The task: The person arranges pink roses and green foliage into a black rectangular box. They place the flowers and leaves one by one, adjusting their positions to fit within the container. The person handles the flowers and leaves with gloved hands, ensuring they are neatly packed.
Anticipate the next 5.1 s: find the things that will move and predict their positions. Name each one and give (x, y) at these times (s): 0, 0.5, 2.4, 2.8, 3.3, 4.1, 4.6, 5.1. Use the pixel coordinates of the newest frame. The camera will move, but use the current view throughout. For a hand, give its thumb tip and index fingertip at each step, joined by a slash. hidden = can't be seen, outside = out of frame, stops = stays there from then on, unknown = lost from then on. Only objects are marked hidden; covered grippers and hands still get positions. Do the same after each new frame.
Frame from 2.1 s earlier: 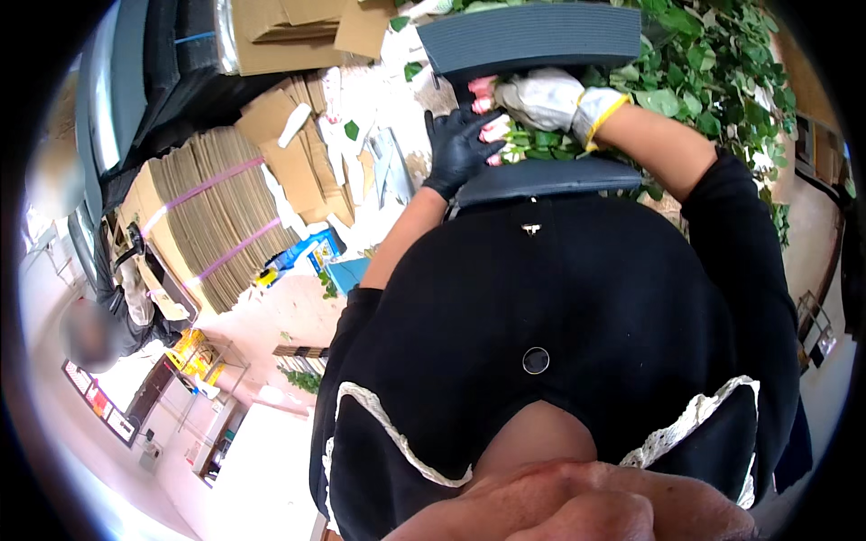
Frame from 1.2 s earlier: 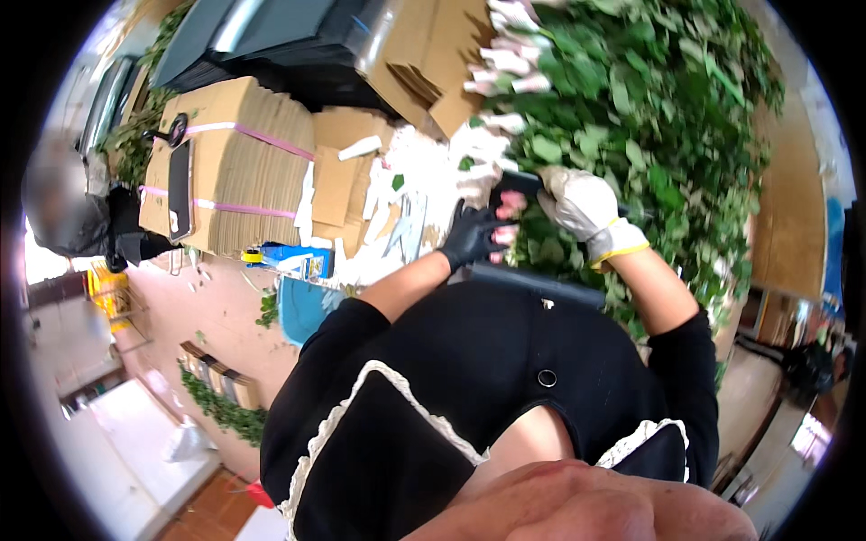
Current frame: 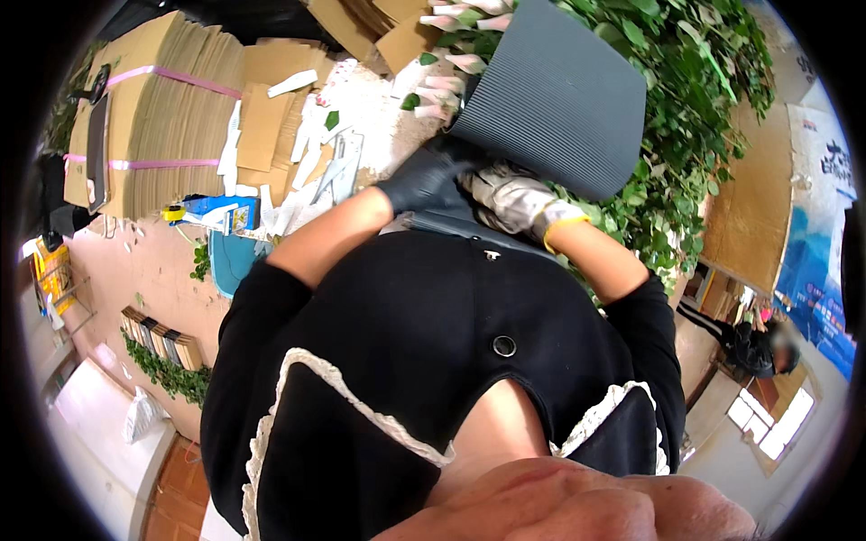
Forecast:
black corrugated wrapping sheet: (548, 115) (496, 158) (541, 106) (522, 122) (551, 104) (520, 129) (542, 115) (499, 111)
small brown cardboard strip: hidden hidden (470, 193) (473, 193) (470, 186) (455, 186) (464, 163) (464, 163)
small bunch of pink roses: hidden hidden hidden hidden hidden (604, 133) (685, 222) (609, 191)
left hand: (463, 191)/(473, 158) (469, 208)/(490, 164) (445, 206)/(479, 168) (437, 205)/(472, 162) (470, 107)/(478, 139) (448, 187)/(463, 168) (472, 98)/(470, 129) (483, 117)/(489, 131)
right hand: (491, 211)/(472, 189) (398, 72)/(377, 57) (521, 159)/(520, 129) (611, 103)/(614, 87) (716, 191)/(723, 181) (593, 144)/(591, 145) (733, 265)/(734, 243) (671, 284)/(686, 256)

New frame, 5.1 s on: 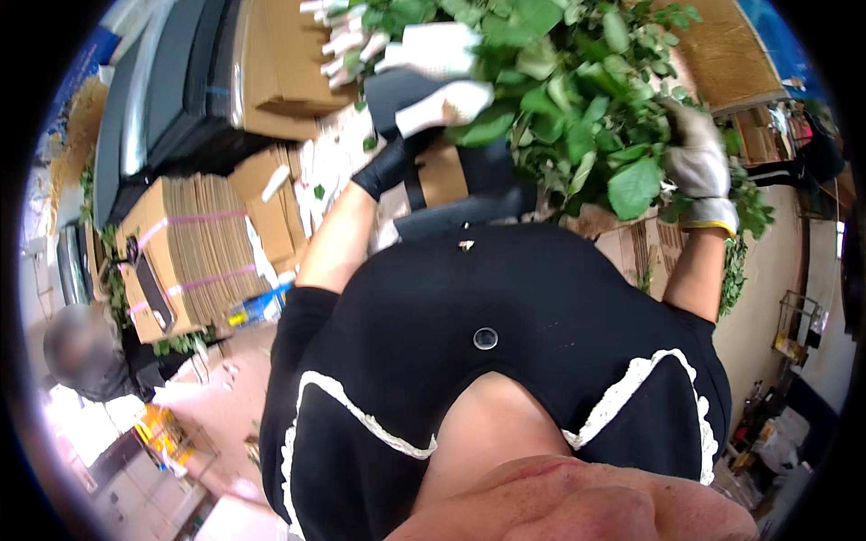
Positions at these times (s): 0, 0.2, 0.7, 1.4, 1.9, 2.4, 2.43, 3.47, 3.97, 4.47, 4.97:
black corrugated wrapping sheet: (413, 101) (452, 105) stops
small bunch of pink roses: (562, 101) (519, 163) (501, 156) (498, 165) stops
leafy rose stem with netted bud: hidden hidden hidden (570, 122) (737, 167) (490, 77) stops
pink long-stemmed rose: hidden hidden hidden hidden hidden hidden hidden (505, 18) (518, 150) (501, 156) (501, 156)
pink long-stemmed rose: hidden hidden hidden hidden hidden hidden hidden hidden hidden outside (508, 133)
left hand: (423, 116)/(445, 124) (415, 152)/(432, 156) (408, 168)/(400, 149) (429, 190)/(433, 163) (425, 191)/(429, 171) (428, 190)/(434, 168) (429, 191)/(437, 168) (439, 212)/(444, 172) (437, 196)/(444, 168) (441, 215)/(442, 175) (438, 180)/(442, 152)
right hand: (671, 141)/(663, 104) (595, 175)/(588, 139) (545, 151)/(542, 130) (585, 139)/(581, 130) (760, 156)/(761, 149) (555, 147)/(555, 112) (559, 158)/(557, 125) (591, 14)/(588, 1) (574, 162)/(569, 151) outside (540, 149)/(537, 138)

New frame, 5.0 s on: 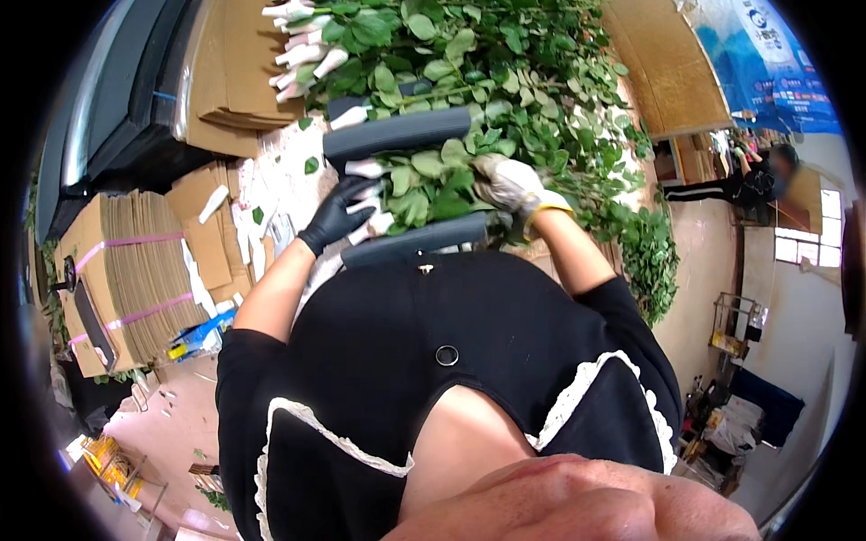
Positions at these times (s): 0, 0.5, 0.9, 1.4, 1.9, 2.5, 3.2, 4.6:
small bunch of pink roses: (440, 200) (440, 200) (421, 210) (426, 202) (427, 207) (423, 212) (429, 207) hidden
pink long-stemmed rose: (440, 184) (440, 184) (440, 184) (429, 191) (433, 194) (437, 203) (499, 150) (470, 193)
pink long-stemmed rose: (447, 165) (431, 164) (424, 167) (419, 177) (422, 176) (423, 180) (432, 162) (432, 162)
white mesh bud sleeve: (364, 168) (370, 169) (375, 177) (376, 193) hidden hidden hidden hidden
left hand: (372, 211)/(376, 183) (379, 213)/(377, 181) (384, 221)/(378, 187) (366, 198)/(359, 192) (298, 253)/(289, 233) (373, 226)/(375, 213) (374, 237)/(377, 201) (403, 216)/(401, 200)
right hand: (478, 179)/(474, 168) (393, 177)/(395, 164) (401, 195)/(402, 172) (411, 216)/(387, 202) (418, 215)/(394, 198) (416, 215)/(392, 198) (458, 134)/(444, 109) (422, 206)/(423, 185)

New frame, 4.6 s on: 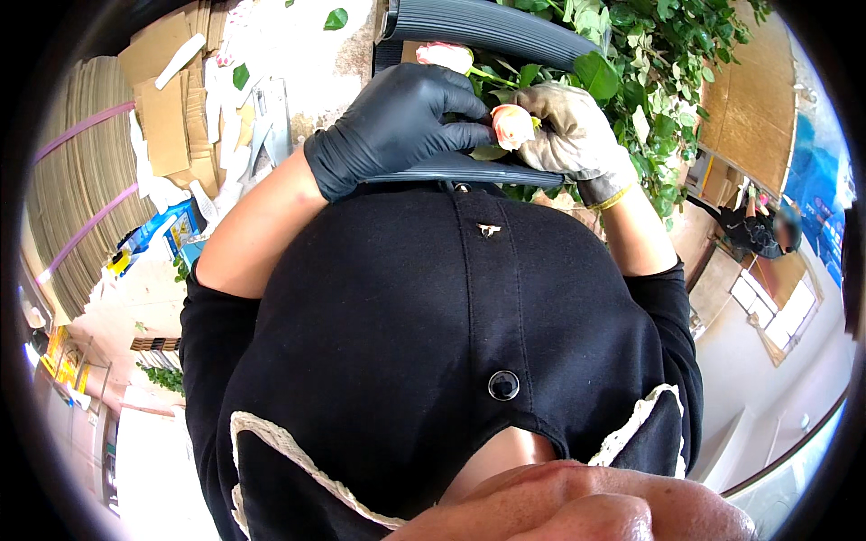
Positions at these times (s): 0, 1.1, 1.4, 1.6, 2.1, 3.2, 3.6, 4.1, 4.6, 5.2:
pink long-stemmed rose: (548, 133) (530, 124) (540, 136) (532, 138) (529, 133) (547, 131) (544, 136) (546, 138) (527, 139) (491, 108)
left hand: (474, 140)/(475, 114) (441, 104)/(475, 73) (453, 113)/(466, 90) (448, 135)/(453, 112) (487, 115)/(483, 96) (470, 118)/(505, 97) (474, 113)/(513, 98) (469, 131)/(504, 108) (459, 126)/(483, 114) (346, 116)/(364, 92)
right hand: (502, 134)/(511, 106) (496, 124)/(498, 108) (511, 135)/(526, 107) (509, 140)/(521, 115) (496, 132)/(505, 101) (513, 129)/(533, 108) (508, 135)/(529, 114) (507, 135)/(526, 113) (495, 141)/(505, 121) (457, 132)/(466, 123)

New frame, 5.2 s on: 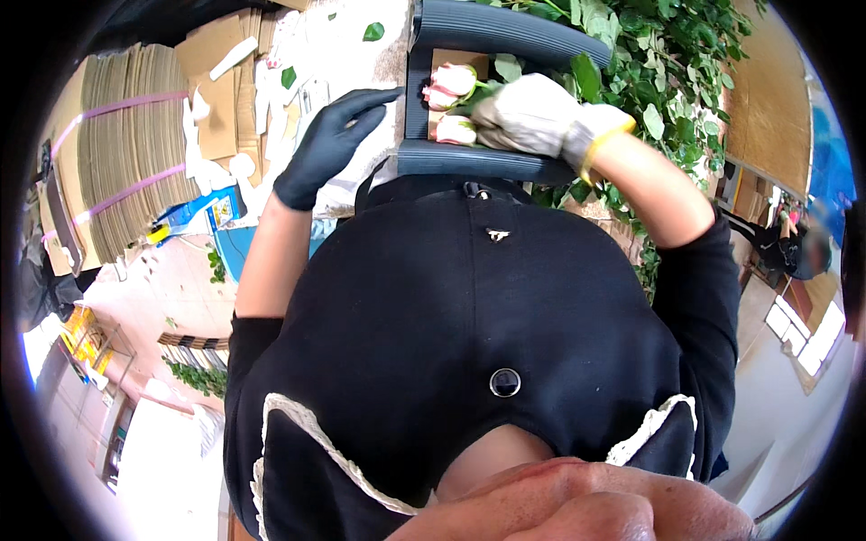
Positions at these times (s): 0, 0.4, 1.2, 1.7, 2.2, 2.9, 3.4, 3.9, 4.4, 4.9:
small bunch of pink roses: (521, 143) (511, 141) (496, 134) (491, 132) (515, 128) stops
pink long-stemmed rose: (514, 108) (511, 122) (500, 121) (497, 116) (514, 110) stops
pink long-stemmed rose: (528, 87) (528, 87) (516, 96) (513, 99) (515, 91) stops
pink long-stemmed rose: hidden hidden hidden hidden (587, 36) (522, 89) (522, 94) (533, 91) stops
left hand: (381, 112)/(398, 93) (439, 133)/(455, 101) (437, 137)/(454, 108) (428, 137)/(449, 113) (425, 122)/(440, 83) (440, 122)/(452, 86) (428, 108)/(434, 82) (438, 98)/(444, 83) (434, 107)/(437, 73) (447, 92)/(452, 59)
right hand: (484, 131)/(492, 123) (475, 139)/(481, 131) (474, 81)/(469, 73) (492, 103)/(477, 79) (614, 73)/(623, 55) (566, 115)/(561, 94) (558, 111)/(557, 84) (559, 114)/(560, 99) outside (615, 15)/(609, 13)

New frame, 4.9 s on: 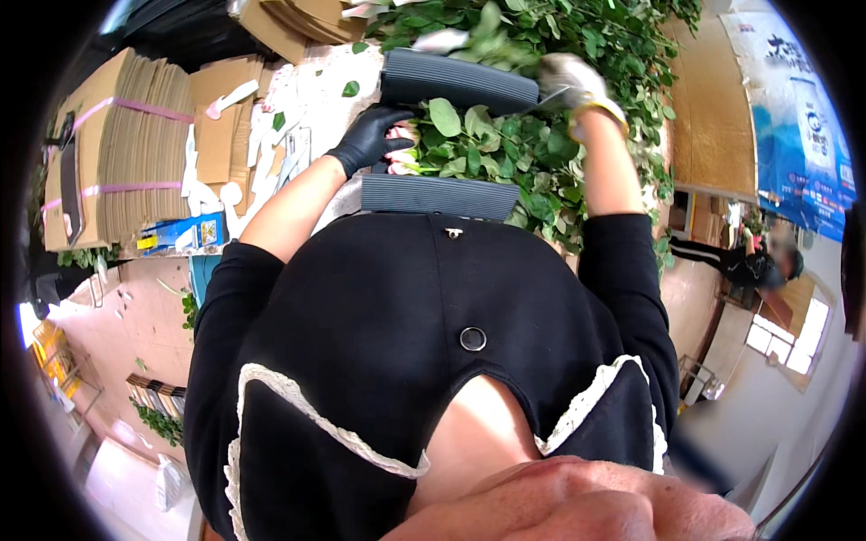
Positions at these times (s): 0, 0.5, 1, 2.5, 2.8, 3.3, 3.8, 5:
black corrugated wrapping sheet: (457, 81) (457, 81) (457, 81) (457, 81) (457, 81) (457, 81) (457, 81) (439, 101)
pink long-stemmed rose: (474, 133) hidden hidden (472, 114) (466, 112) (451, 107) (451, 107) hidden
pink long-stemmed rose: (507, 57) (489, 131) (473, 132) (473, 141) (471, 136) (453, 118) (453, 118) hidden
white mesh bud sleeve: (440, 42) (422, 121) (416, 126) (421, 133) (413, 126) hidden hidden hidden
left hand: (407, 143)/(412, 115) (410, 148)/(413, 118) (419, 146)/(421, 121) (414, 157)/(418, 124) (414, 154)/(418, 119) (392, 171)/(406, 132) (406, 173)/(415, 142) (368, 188)/(376, 181)
right hand: (548, 65)/(544, 64) (546, 125)/(542, 109) (438, 138)/(438, 127) (447, 122)/(431, 109) (433, 140)/(429, 108) (491, 125)/(479, 102) (507, 89)/(506, 66) (430, 165)/(409, 136)

